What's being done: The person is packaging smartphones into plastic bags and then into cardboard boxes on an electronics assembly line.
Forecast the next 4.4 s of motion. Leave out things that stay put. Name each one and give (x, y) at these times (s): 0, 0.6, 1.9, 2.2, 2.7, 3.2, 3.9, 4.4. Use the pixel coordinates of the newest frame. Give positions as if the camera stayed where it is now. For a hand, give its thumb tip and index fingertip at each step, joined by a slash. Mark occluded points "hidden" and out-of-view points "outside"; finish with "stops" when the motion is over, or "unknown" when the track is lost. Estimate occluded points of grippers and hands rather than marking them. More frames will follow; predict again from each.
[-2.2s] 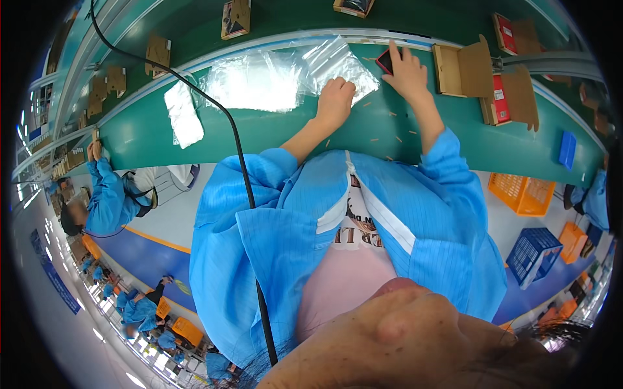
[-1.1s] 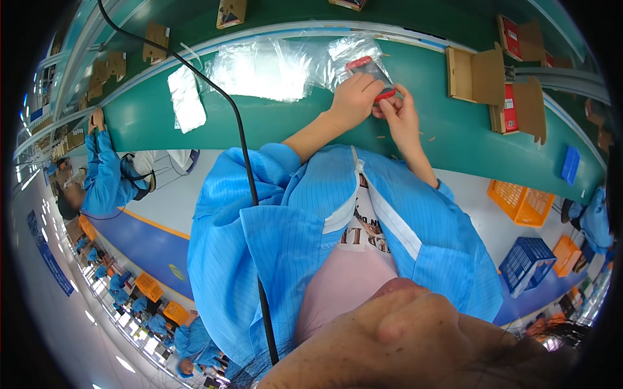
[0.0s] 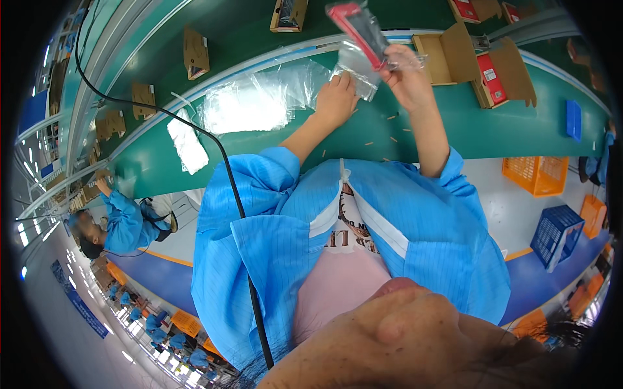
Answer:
red smartphone: (360, 34) (351, 31) (362, 5) stops
red smartphone: (465, 10) (465, 10) (465, 10) (465, 10) (465, 10) (465, 10) (465, 10) outside
brown cardboard box: (474, 9) (474, 9) (474, 9) (474, 9) (474, 9) (474, 9) (474, 9) outside
stack of clear plastic bags: (357, 74) (357, 74) (355, 79) (358, 72) (378, 90) (347, 87) (312, 84) (312, 84)
clear plastic bag: (366, 38) (358, 29) (271, 24) stops
left hand: (358, 99)/(354, 82) (352, 31)/(347, 21) (359, 60)/(355, 52) (350, 60)/(347, 57) (315, 72)/(361, 76) (335, 61)/(347, 79) (299, 48)/(281, 44) (336, 102)/(329, 98)
right hand: (395, 54)/(390, 49) (470, 87)/(483, 87) (399, 32)/(411, 33) (370, 72)/(370, 75) (396, 64)/(395, 59) (327, 87)/(328, 80) (365, 64)/(381, 56) (409, 7)/outside

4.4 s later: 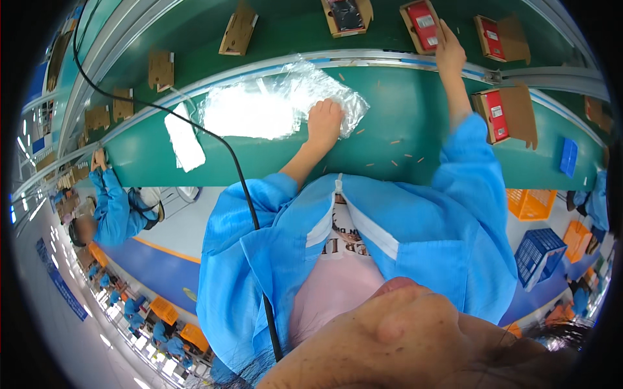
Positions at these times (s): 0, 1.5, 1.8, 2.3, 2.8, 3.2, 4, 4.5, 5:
red smartphone: (423, 26) (374, 117) (356, 127) (323, 117) (322, 107) (315, 94) (365, 82) (441, 100) (408, 91)
brown cardboard box: (424, 26) (464, 109) (464, 109) (464, 109) (464, 109) (464, 109) (464, 109) (443, 97) (421, 91)
clear plastic bag: hidden (331, 105) (329, 105) (317, 103) (318, 103) (320, 94) (369, 86) (442, 101) (407, 92)
left hand: (345, 116)/(338, 111) (341, 110)/(339, 106) (331, 104)/(331, 102) (299, 81)/(300, 82) (308, 94)/(308, 91) (345, 111)/(347, 106) (353, 78)/(356, 73) (415, 97)/(429, 87) (397, 87)/(390, 72)
right hand: (437, 33)/(441, 22) (393, 121)/(394, 109) (369, 135)/(377, 130) (346, 125)/(349, 102) (340, 105)/(345, 91) (340, 96)/(350, 75) (439, 124)/(448, 117) (460, 114)/(464, 114) (434, 114)/(436, 123)

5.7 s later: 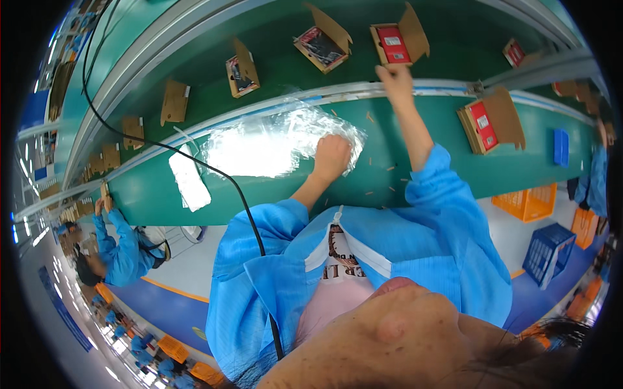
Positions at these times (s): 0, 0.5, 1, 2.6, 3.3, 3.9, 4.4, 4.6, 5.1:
red smartphone: (392, 45) (392, 45) (392, 45) (358, 149) (348, 119) (367, 83) (393, 118) (391, 118) (359, 55)
brown cardboard box: (399, 41) (408, 73) (437, 105) (449, 112) (449, 112) (449, 112) (408, 120) (407, 118) (391, 56)
clear plastic bag: hidden hidden hidden (347, 140) (349, 122) (370, 85) (391, 116) (391, 118) (359, 55)
left hand: (351, 148)/(346, 146) (349, 149)/(345, 148) (353, 148)/(349, 143) (348, 148)/(351, 142) (323, 147)/(322, 145) (374, 91)/(369, 75) (391, 125)/(381, 118) (386, 123)/(386, 112) (363, 147)/(360, 135)
right hand: (378, 69)/(388, 67) (429, 93)/(425, 71) (453, 121)/(457, 114) (362, 163)/(365, 149) (362, 131)/(363, 118) (471, 138)/(488, 130) (421, 136)/(422, 135) (418, 134)/(419, 131) (390, 67)/(389, 65)

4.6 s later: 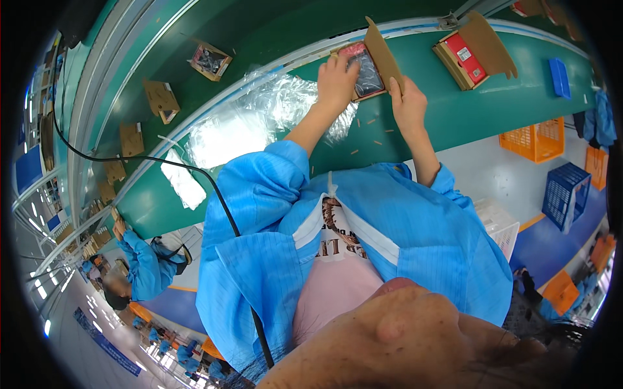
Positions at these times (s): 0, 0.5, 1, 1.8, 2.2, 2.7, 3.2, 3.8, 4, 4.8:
red smartphone: (362, 70) (315, 6) (229, 65) stops
red smartphone: outside outside outside (378, 95) (378, 95) (370, 95) (342, 128) (315, 103) (316, 87) (346, 36)
brown cardboard box: (372, 64) (320, 6) (240, 62) stops
brown cardboard box: outside outside outside (384, 72) (426, 51) (426, 51) (426, 51) (426, 51) (426, 51) (417, 52)
clear plastic bag: (362, 70) (316, 5) (229, 65) stops
clear plastic bag: hidden hidden hidden hidden hidden (318, 114) (324, 112) (314, 104) (316, 94) (346, 36)
left hand: (358, 77)/(356, 65) (339, 106)/(333, 95) (337, 112)/(334, 107) (337, 106)/(334, 102) (336, 115)/(329, 110) (330, 121)/(329, 121) (317, 113)/(317, 108) (341, 129)/(344, 119) (324, 128)/(323, 123) (348, 44)/(336, 29)
right hand: (393, 80)/(394, 77) (347, 18)/(346, 17) outside (424, 84)/(410, 62) (406, 100)/(418, 91) (382, 90)/(384, 85) (362, 139)/(366, 131) (332, 113)/(340, 84) (333, 96)/(335, 80) (443, 65)/(445, 67)

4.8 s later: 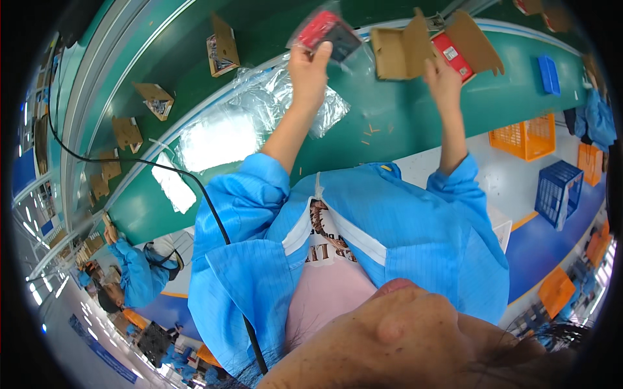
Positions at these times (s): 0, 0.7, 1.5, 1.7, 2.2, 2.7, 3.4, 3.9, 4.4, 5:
red smartphone: (328, 36) (338, 80) outside outside outside outside hidden hidden hidden hidden
red smartphone: hidden hidden outside outside outside (410, 16) (373, 93) (357, 99) (331, 123) (312, 105)
brown cardboard box: (401, 51) (336, 72) (213, 59) stops
brown cardboard box: hidden hidden outside outside outside (364, 56) (416, 60) stops
clear plastic bag: (328, 36) (338, 80) outside outside outside outside hidden hidden hidden hidden
left hand: (330, 44)/(319, 30) (338, 88)/(338, 73) (317, 114)/(317, 112) (318, 120)/(314, 118) (322, 121)/(317, 118) (321, 115)/(319, 112) (320, 116)/(318, 113) (319, 116)/(318, 113) (301, 104)/(303, 105) (302, 111)/(302, 108)
right hand: (427, 62)/(430, 64) (369, 83)/(376, 87) (382, 21)/(395, 17) outside outside (407, 63)/(392, 44) (400, 113)/(415, 115) (367, 95)/(375, 86) (347, 141)/(353, 134) (325, 118)/(323, 115)

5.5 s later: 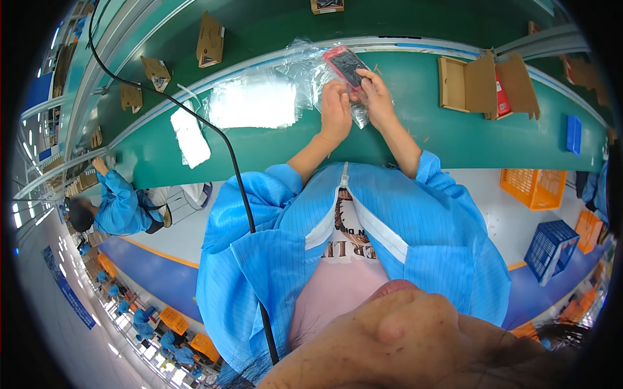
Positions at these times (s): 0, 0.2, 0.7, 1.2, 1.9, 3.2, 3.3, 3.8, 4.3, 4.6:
red smartphone: (349, 69) (363, 67) (370, 73) (365, 77) (359, 70) (393, 83) (393, 83) (392, 5) stops
brown cardboard box: (466, 84) (466, 84) (466, 84) (466, 84) (466, 84) (404, 77) (403, 77) (400, 0) stops
clear plastic bag: (349, 72) (363, 70) (365, 77) (364, 83) (356, 73) (393, 84) (392, 84) (392, 5) stops
left hand: (347, 95)/(344, 90) (335, 98)/(337, 91) (343, 63)/(359, 85) (355, 81)/(362, 96) (353, 72)/(356, 80) (398, 88)/(400, 75) (395, 88)/(398, 73) (366, 111)/(362, 105) (364, 118)/(361, 111) (372, 113)/(367, 106)
right hand: (363, 81)/(358, 75) (380, 81)/(375, 82) (394, 87)/(391, 92) (389, 93)/(387, 95) (383, 95)/(379, 96) (425, 95)/(428, 98) (425, 92)/(428, 96) (445, 17)/(458, 20) (549, 107)/(550, 109) (497, 25)/(501, 33)

